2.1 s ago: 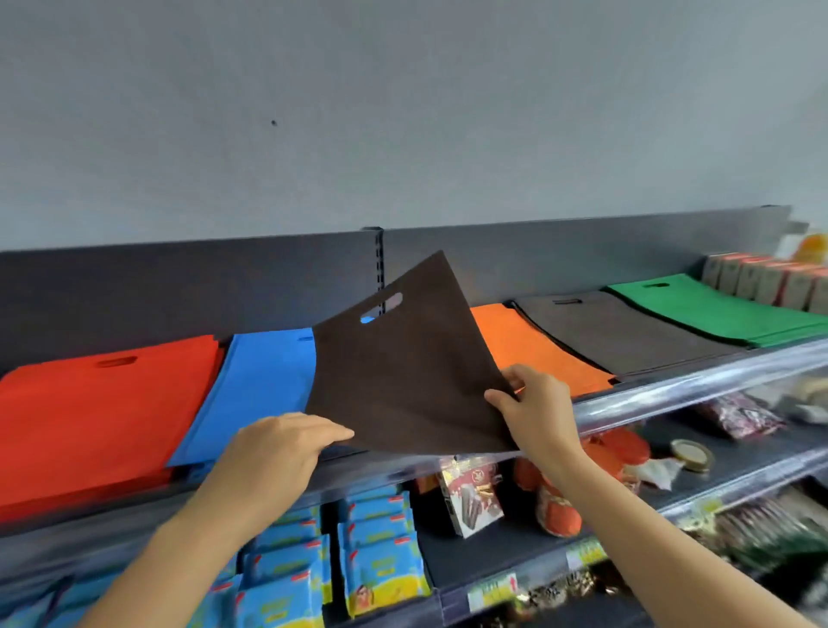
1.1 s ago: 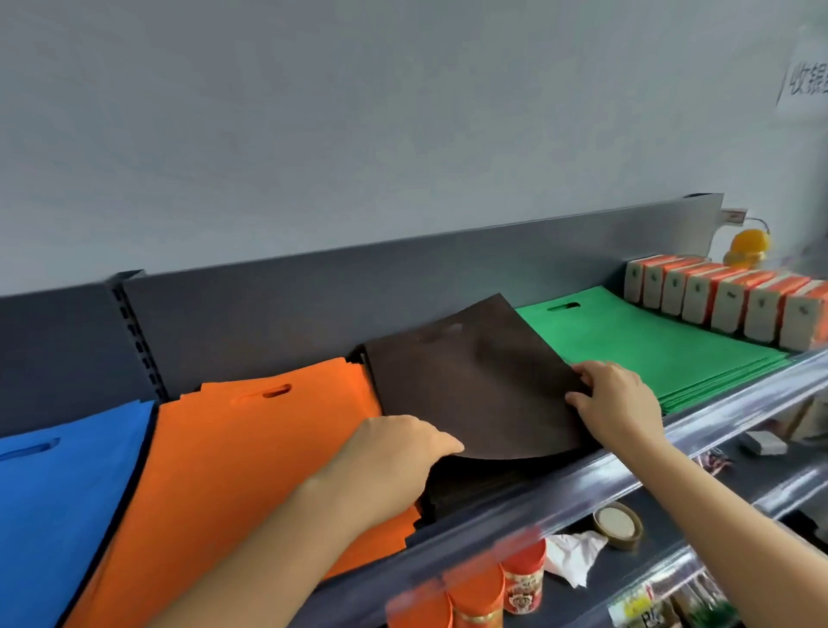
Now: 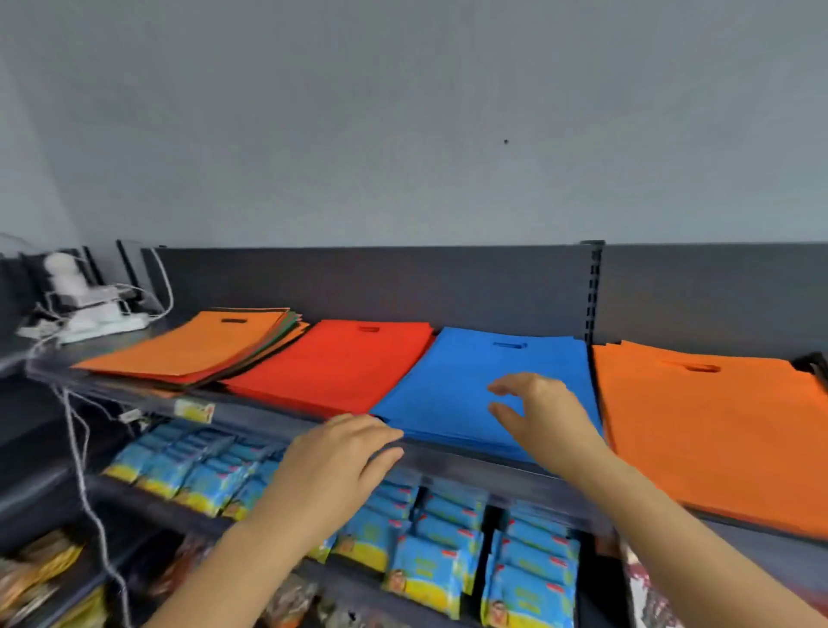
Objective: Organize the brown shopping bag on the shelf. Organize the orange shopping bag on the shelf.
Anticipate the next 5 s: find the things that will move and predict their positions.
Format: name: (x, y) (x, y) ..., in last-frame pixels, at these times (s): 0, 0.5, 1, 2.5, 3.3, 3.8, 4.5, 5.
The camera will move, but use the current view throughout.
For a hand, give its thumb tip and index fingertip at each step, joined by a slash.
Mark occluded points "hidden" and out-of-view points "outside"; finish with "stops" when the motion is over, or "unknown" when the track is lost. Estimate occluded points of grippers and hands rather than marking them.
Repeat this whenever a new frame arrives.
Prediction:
orange shopping bag: (194, 343) (194, 343) (190, 345) (306, 335) (608, 387) (705, 431) (810, 426) (810, 426)
left hand: (408, 446)/(411, 435) (122, 437)/(146, 419) (98, 370)/(111, 355) (141, 378)/(165, 362) (479, 449)/(522, 446) (642, 455)/(707, 459) (469, 420)/(483, 418) (179, 358)/(200, 363)
right hand: (490, 398)/(487, 377) (213, 401)/(221, 393) (163, 373)/(179, 373) (253, 351)/(253, 333) (704, 447)/(713, 420) outside (576, 399)/(577, 382) (259, 358)/(266, 348)

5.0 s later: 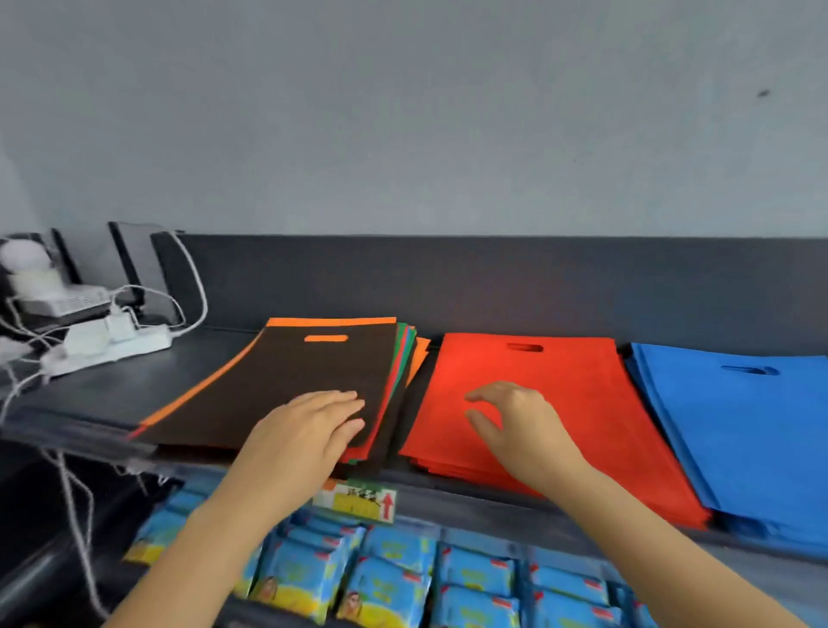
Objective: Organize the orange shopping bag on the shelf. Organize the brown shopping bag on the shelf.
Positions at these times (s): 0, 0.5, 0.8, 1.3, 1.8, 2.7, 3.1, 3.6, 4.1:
brown shopping bag: (291, 382) (334, 378) (337, 379) (342, 377) (402, 384) outside outside outside outside
left hand: (365, 424)/(367, 421) (250, 430)/(260, 411) (235, 434)/(263, 420) (240, 408)/(254, 420) (335, 492)/(346, 465) outside outside outside outside
right hand: (467, 410)/(461, 391) (310, 432)/(331, 436) (316, 438)/(341, 437) (330, 414)/(333, 427) (468, 422)/(469, 385) outside outside outside outside

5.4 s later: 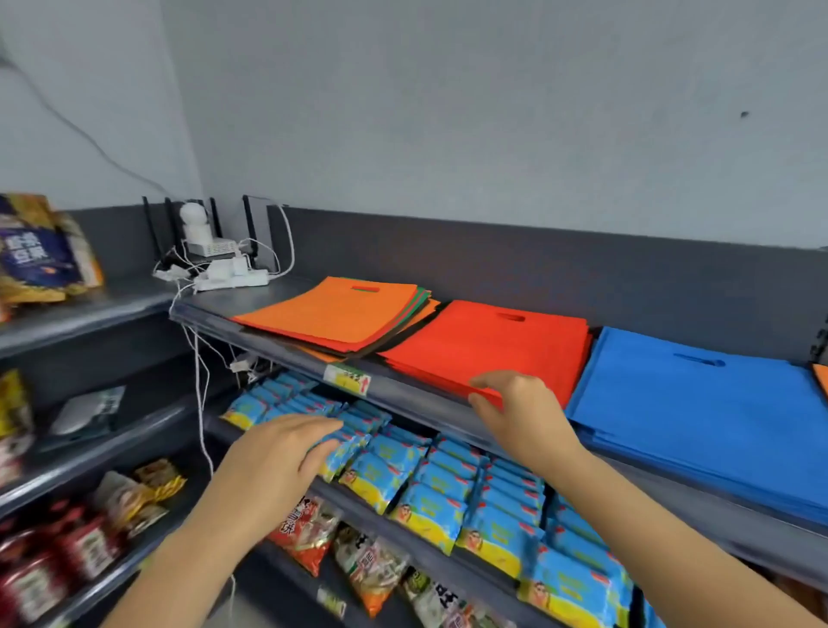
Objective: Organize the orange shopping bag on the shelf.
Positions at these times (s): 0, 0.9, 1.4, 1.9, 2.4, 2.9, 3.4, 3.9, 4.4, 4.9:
orange shopping bag: (336, 309) (337, 319) (371, 313) (459, 323) (587, 347) (738, 397) outside outside outside outside
left hand: (338, 439)/(349, 410) (299, 317)/(302, 297) (299, 306)/(309, 315) (337, 339)/(372, 327) (492, 365)/(523, 361) (678, 431)/(712, 432) outside outside (743, 423)/(740, 415) (367, 330)/(377, 333)
right hand: (470, 393)/(466, 378) (347, 322)/(356, 331) (386, 289)/(394, 312) (462, 323)/(474, 296) (671, 372)/(672, 337) outside outside outside outside/(827, 397) (441, 340)/(445, 331)

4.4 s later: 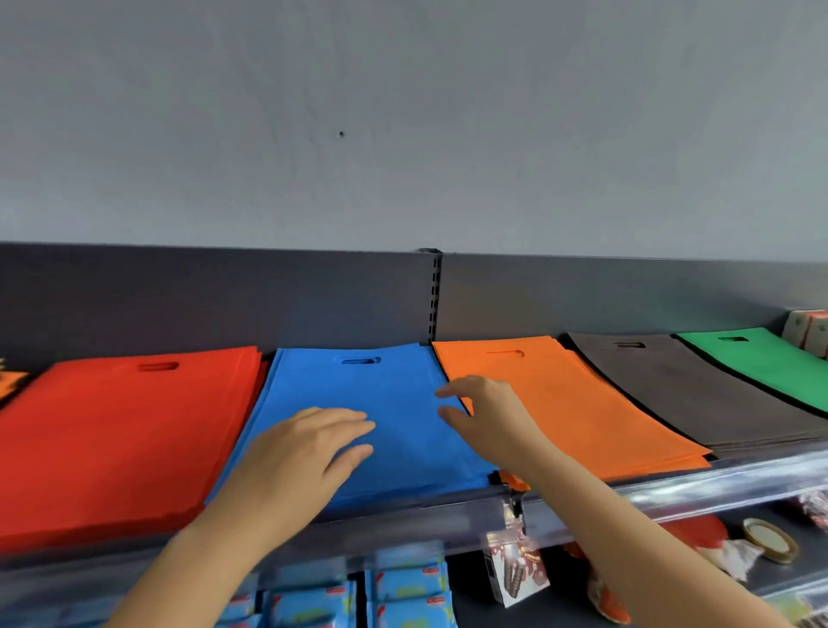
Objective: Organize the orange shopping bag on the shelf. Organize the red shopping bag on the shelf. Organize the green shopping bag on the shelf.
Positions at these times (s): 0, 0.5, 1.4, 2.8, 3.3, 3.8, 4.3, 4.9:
green shopping bag: outside outside outside outside outside outside outside (253, 391)
left hand: (370, 448)/(378, 426) outside outside outside outside outside outside (81, 506)/(133, 491)
right hand: (439, 399)/(433, 381) outside outside outside outside outside outside (318, 432)/(319, 398)

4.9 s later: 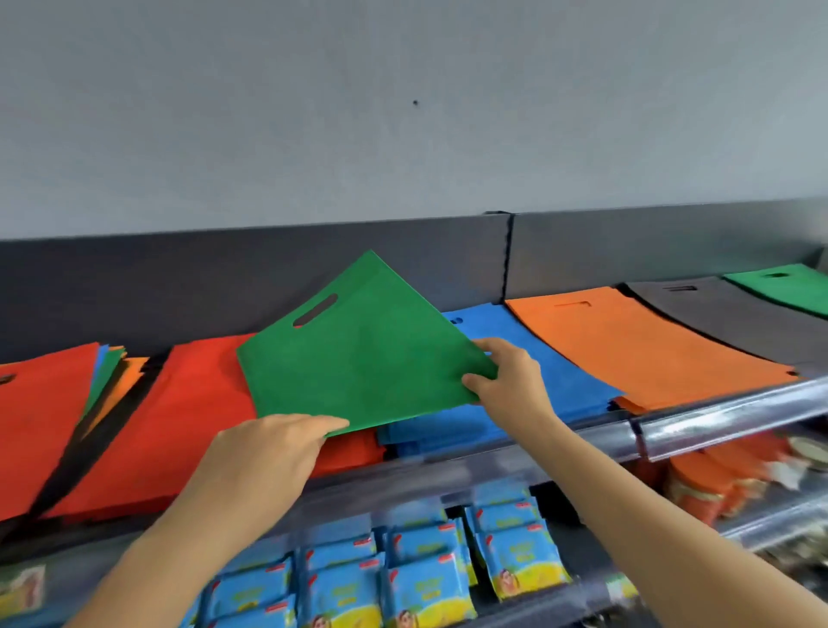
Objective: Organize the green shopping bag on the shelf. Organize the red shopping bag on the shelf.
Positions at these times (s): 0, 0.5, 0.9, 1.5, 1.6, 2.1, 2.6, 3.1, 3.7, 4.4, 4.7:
green shopping bag: (362, 356) (653, 322) (703, 300) (813, 295) outside outside outside outside hidden hidden hidden
left hand: (312, 445)/(343, 432) (590, 379)/(624, 358) (647, 351)/(679, 334) (782, 327)/(814, 324) (802, 330)/outside outside outside outside (653, 407)/(606, 384) (83, 564)/(77, 511) outside
right hand: (472, 376)/(464, 348) (695, 352)/(680, 328) (765, 341)/(754, 317) outside outside outside outside outside (660, 355)/(635, 332) (220, 441)/(199, 410) (15, 478)/(33, 436)

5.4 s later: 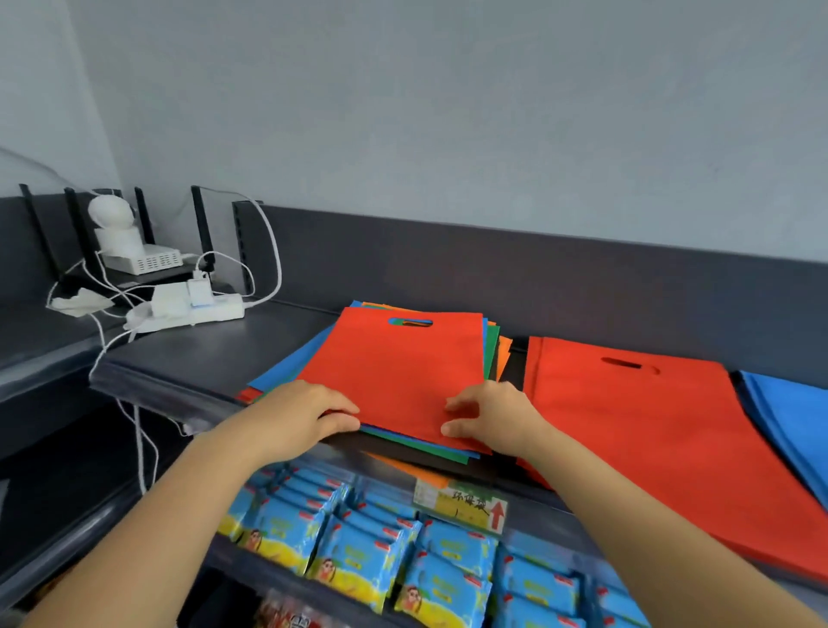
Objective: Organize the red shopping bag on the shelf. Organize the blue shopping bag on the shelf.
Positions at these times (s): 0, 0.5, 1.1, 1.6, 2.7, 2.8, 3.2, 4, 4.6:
red shopping bag: (395, 373) (424, 350) (657, 427) stops
blue shopping bag: (298, 363) (298, 363) (298, 363) (298, 363) (424, 359) (449, 364) (677, 373) outside outside
left hand: (359, 418)/(364, 405) (379, 382)/(373, 384) (629, 477)/(637, 474) (536, 408)/(539, 380) (377, 385)/(398, 374) (400, 385)/(422, 377) (573, 423)/(633, 412) outside (638, 467)/(592, 431)
right hand: (438, 427)/(445, 403) (501, 404)/(510, 394) outside (587, 416)/(582, 396) (499, 400)/(507, 399) (533, 405)/(528, 383) (798, 446)/(780, 398) outside (760, 468)/(728, 430)

